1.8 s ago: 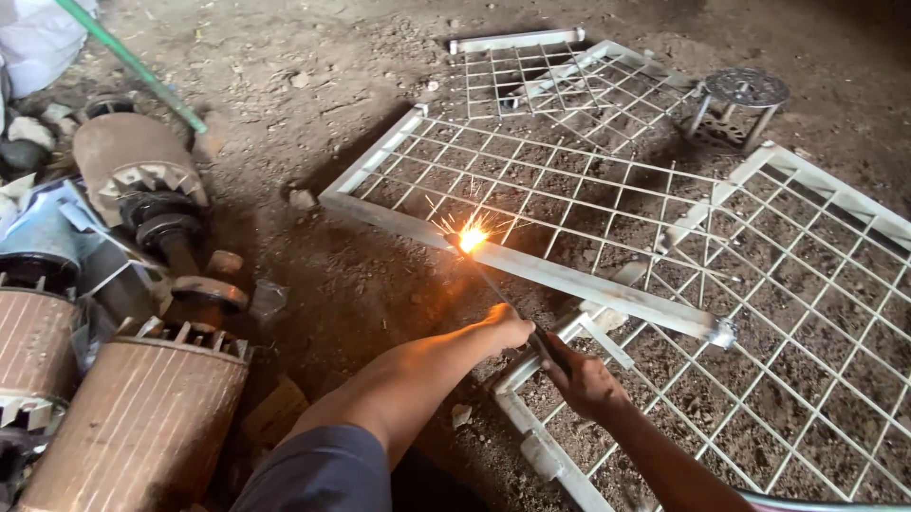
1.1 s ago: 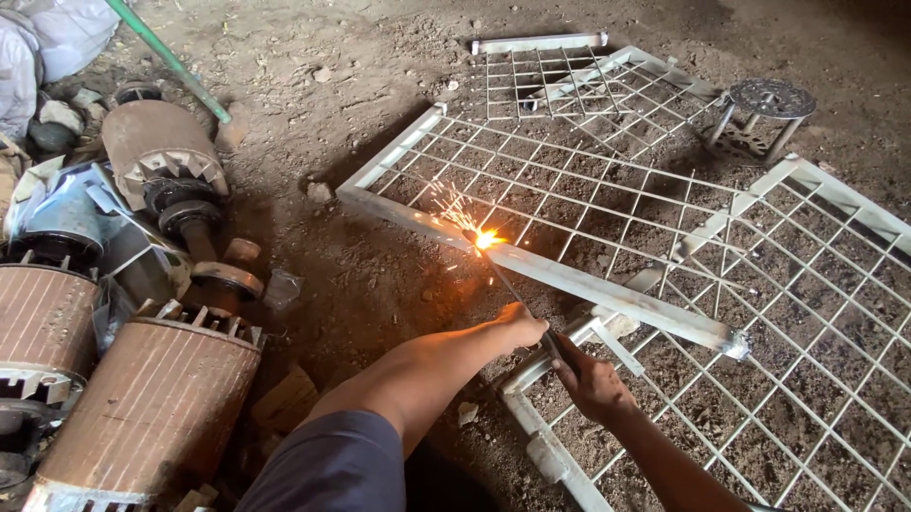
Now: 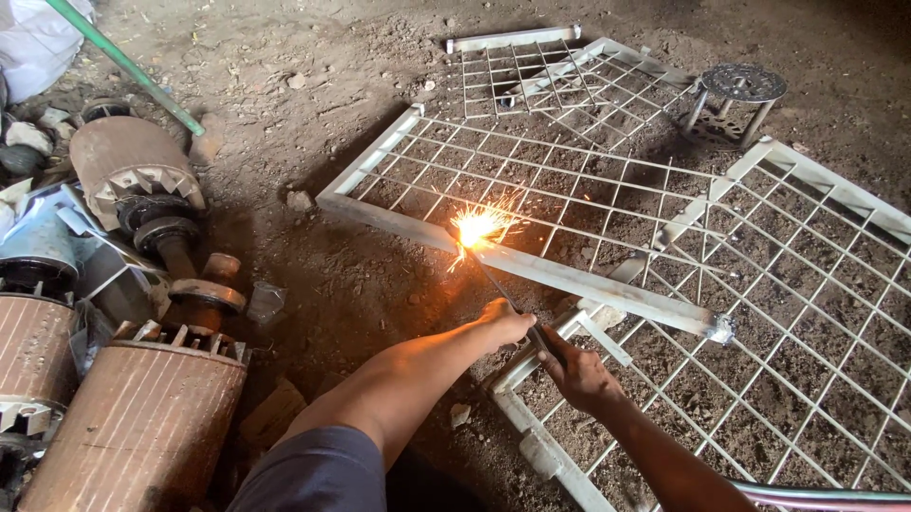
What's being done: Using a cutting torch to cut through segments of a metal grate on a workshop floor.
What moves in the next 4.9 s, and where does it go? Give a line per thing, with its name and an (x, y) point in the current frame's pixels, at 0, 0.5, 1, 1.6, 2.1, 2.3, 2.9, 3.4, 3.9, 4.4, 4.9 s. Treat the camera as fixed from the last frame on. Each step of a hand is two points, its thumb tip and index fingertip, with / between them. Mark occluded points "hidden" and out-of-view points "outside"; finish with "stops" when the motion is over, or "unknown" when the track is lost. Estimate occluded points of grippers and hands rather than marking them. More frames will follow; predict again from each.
cutting torch with hoses: (534, 330) (535, 331) (533, 328) (538, 325) (544, 317) (540, 311) (529, 295) (529, 292) stops
left hand: (535, 317)/(519, 329) (537, 317)/(518, 325) (534, 316)/(523, 327) (540, 310)/(526, 314) (538, 305)/(538, 316) (536, 299)/(538, 309) (525, 292)/(531, 300) (530, 291)/(535, 296) (526, 287)/(534, 291) stops
right hand: (542, 352)/(544, 329) (541, 354)/(543, 328) (540, 350)/(542, 328) (544, 348)/(544, 328) (568, 350)/(563, 315) (568, 344)/(566, 305) (562, 329)/(552, 291) (556, 320)/(543, 282) stops

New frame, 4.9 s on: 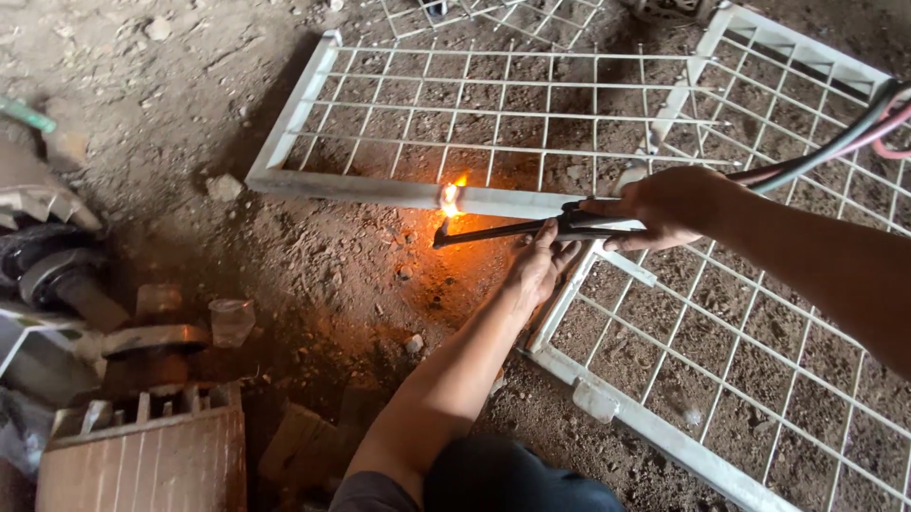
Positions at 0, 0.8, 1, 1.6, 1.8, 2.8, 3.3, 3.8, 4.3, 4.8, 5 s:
right hand: (615, 253)/(582, 214) (610, 255)/(581, 211) (608, 256)/(581, 212) (612, 259)/(640, 238) (612, 258)/(623, 227) (616, 255)/(584, 211) (621, 250)/(588, 204) (628, 251)/(591, 208) (619, 252)/(591, 206) (618, 264)/(589, 215) (619, 263)/(588, 213)

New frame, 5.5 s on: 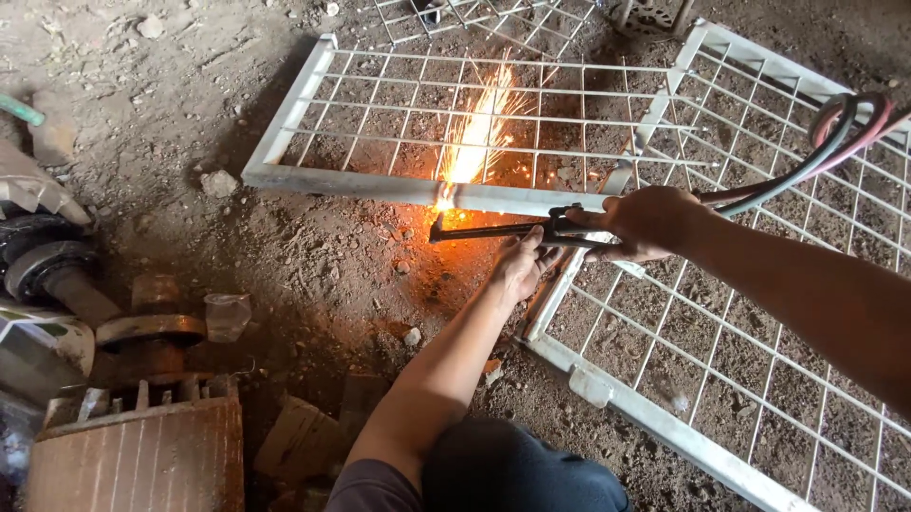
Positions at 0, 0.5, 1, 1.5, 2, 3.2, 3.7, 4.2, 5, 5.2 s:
cutting torch with hoses: (552, 230) (551, 227) (551, 229) (583, 254) (564, 244) (536, 247) stops
left hand: (539, 226)/(544, 233) (541, 224)/(547, 230) (539, 227)/(547, 232) (568, 243)/(575, 252) (569, 223)/(538, 238) (541, 219)/(527, 245) (534, 219)/(522, 246) (535, 219)/(524, 242) (533, 222)/(524, 232) (534, 221)/(522, 234)
right hand: (591, 263)/(567, 215) (595, 261)/(573, 215) (592, 265)/(569, 216) (613, 307)/(601, 255) (587, 287)/(586, 255) (562, 248)/(541, 283) (559, 251)/(532, 273) (557, 249)/(538, 282) (553, 246)/(546, 293) (553, 245)/(547, 291)

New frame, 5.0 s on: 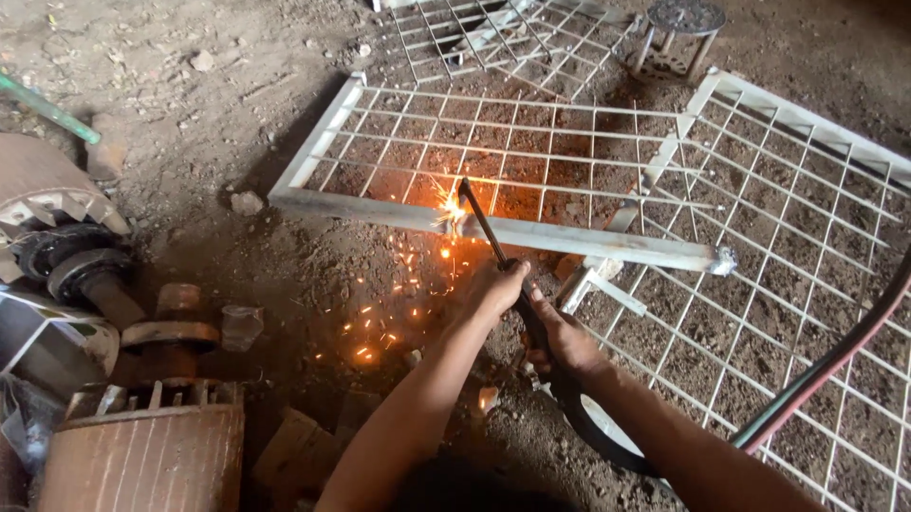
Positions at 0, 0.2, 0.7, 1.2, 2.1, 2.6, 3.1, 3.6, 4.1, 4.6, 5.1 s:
cutting torch with hoses: (518, 290) (518, 294) (516, 292) (519, 288) (520, 285) (526, 282) (529, 275) (531, 271) (536, 256) stops
left hand: (525, 265)/(516, 275) (525, 265)/(514, 276) (519, 263)/(514, 288) (525, 258)/(515, 280) (526, 250)/(519, 278) (528, 249)/(527, 280) (532, 239)/(526, 268) (532, 226)/(526, 266) (528, 216)/(530, 257) (528, 209)/(527, 251) (530, 207)/(531, 248)
right hand: (537, 292)/(530, 337) (537, 291)/(530, 336) (533, 292)/(523, 323) (533, 286)/(531, 327) (535, 280)/(529, 329) (540, 278)/(527, 305) (542, 261)/(526, 298) (544, 247)/(526, 292) (555, 226)/(553, 277) (532, 220)/(537, 281) (539, 213)/(531, 269)

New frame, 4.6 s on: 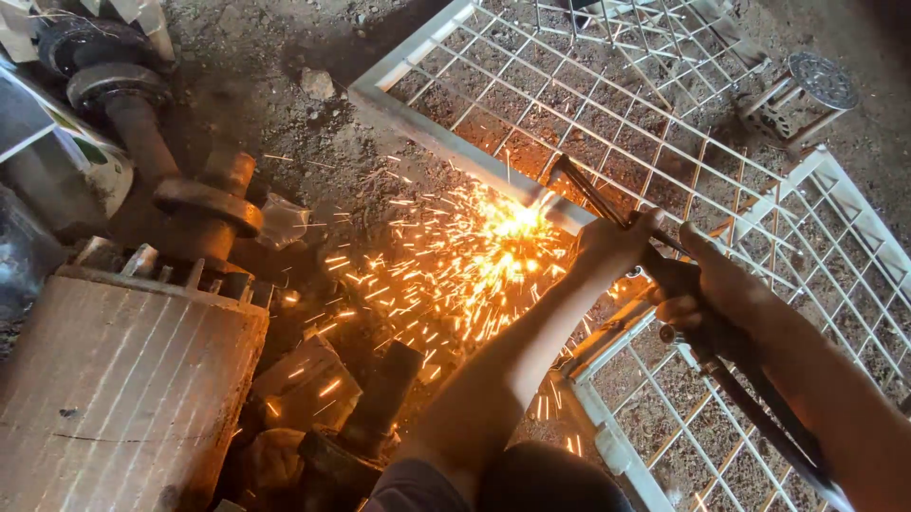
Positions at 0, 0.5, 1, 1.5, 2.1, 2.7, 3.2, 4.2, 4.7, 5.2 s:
cutting torch with hoses: (648, 256) (655, 256) (635, 254) (627, 271) (614, 288) (641, 299) (642, 294) (621, 277) (591, 275) (603, 272)
left hand: (654, 212)/(624, 253) (665, 212)/(633, 252) (602, 505)/(630, 491) (643, 385)/(630, 381) (632, 260)/(623, 267) (673, 289)/(626, 258) (690, 321)/(648, 276) (635, 270)/(604, 272) (593, 281)/(565, 263) (610, 274)/(575, 256)
right hand: (683, 228)/(660, 291) (696, 224)/(654, 276) (679, 261)/(643, 313) (663, 280)/(629, 327) (651, 308)/(623, 359) (668, 319)/(639, 358) (651, 284)/(624, 318) (638, 288)/(613, 301) (609, 291)/(597, 286) (618, 291)/(602, 282)

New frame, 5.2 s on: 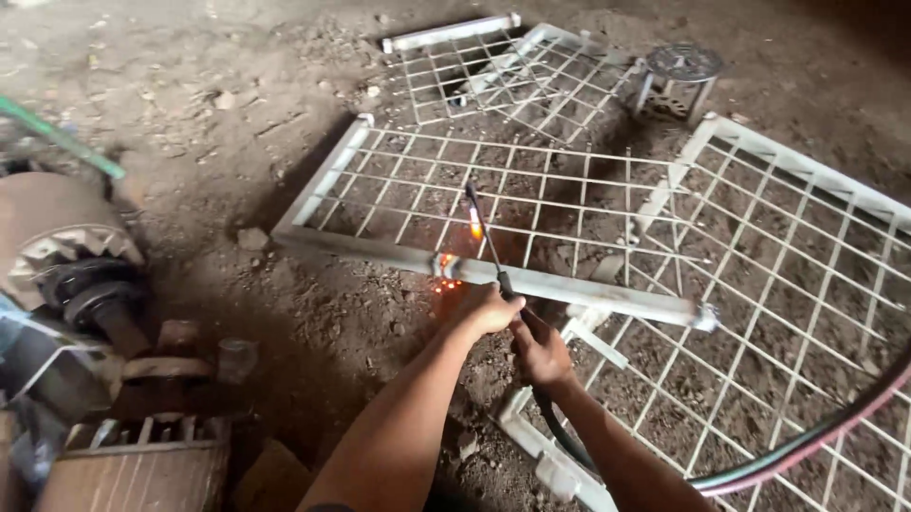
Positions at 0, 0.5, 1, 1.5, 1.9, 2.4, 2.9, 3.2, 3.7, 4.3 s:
cutting torch with hoses: (512, 300) (515, 289) (521, 299) (519, 285) (552, 315) (575, 342) (583, 360) (582, 353) (577, 357) (576, 362)
white metal grate panel with L-shaped frame: (487, 210) (487, 210) (491, 210) (483, 230) (494, 237) (530, 231) stops
left hand: (523, 299)/(497, 291) (356, 274)/(349, 271) (325, 234)/(325, 232) (350, 320)/(348, 298) (409, 317)/(398, 309) (577, 327)/(552, 336) (598, 347)/(573, 352) (600, 349)/(575, 351) (592, 347)/(566, 351) (591, 351)/(564, 352)
right hand: (514, 316)/(512, 310) (539, 316)/(519, 317) (548, 334)/(532, 348) (536, 314)/(527, 334) (567, 360)/(557, 368) (606, 359)/(588, 386) (605, 370)/(582, 391) (604, 368)/(583, 395) stops

